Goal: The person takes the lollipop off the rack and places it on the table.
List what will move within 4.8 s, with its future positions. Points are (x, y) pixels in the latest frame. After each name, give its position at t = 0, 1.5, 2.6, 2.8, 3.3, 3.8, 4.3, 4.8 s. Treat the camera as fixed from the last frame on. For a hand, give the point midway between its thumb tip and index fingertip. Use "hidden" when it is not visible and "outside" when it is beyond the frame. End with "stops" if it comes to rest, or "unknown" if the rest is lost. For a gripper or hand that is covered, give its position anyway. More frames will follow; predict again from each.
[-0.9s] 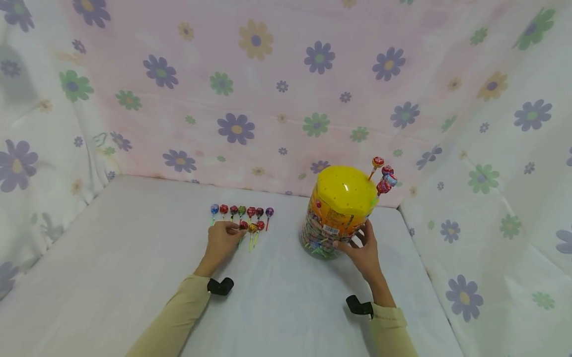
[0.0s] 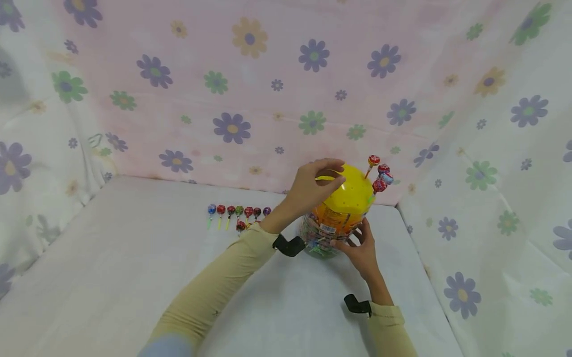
orange lollipop with red stick: (373, 162) (280, 171) (238, 219) (232, 226) stops
red lollipop with green stick: (379, 185) (379, 185) (379, 185) (379, 185) (379, 185) (379, 187) (368, 170) (258, 203)
left hand: (338, 172) (275, 173) (239, 214) (272, 203) (361, 191) (375, 186) (362, 173) (256, 202)

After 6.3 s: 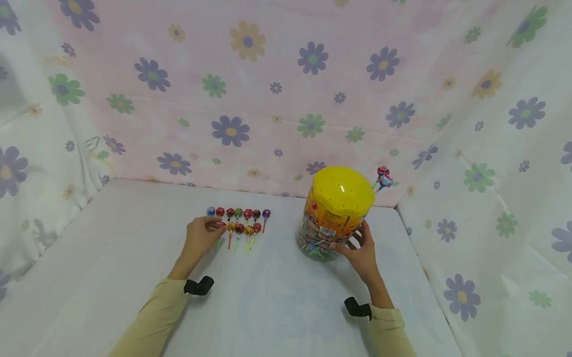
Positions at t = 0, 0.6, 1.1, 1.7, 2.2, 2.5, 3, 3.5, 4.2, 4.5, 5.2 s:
blue lollipop with yellow stick: (385, 181) (385, 181) (385, 181) (390, 178) (351, 180) (296, 195) (222, 220) (212, 224) stops
left hand: (219, 223) (312, 208) (370, 190) (387, 178) (346, 181) (292, 195) (219, 218) (206, 223) (231, 209) (288, 192) (377, 168)

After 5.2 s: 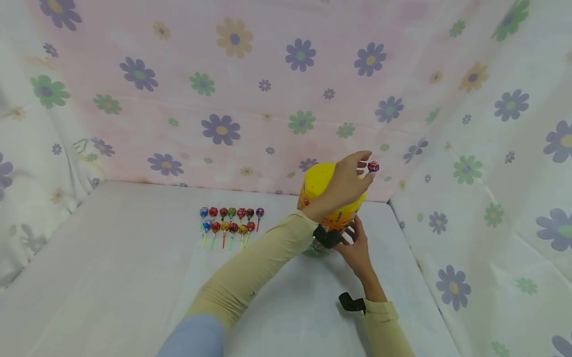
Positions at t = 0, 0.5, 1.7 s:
purple and red lollipop: (373, 167) (377, 160) (223, 215)
left hand: (367, 163) (375, 161) (218, 215)

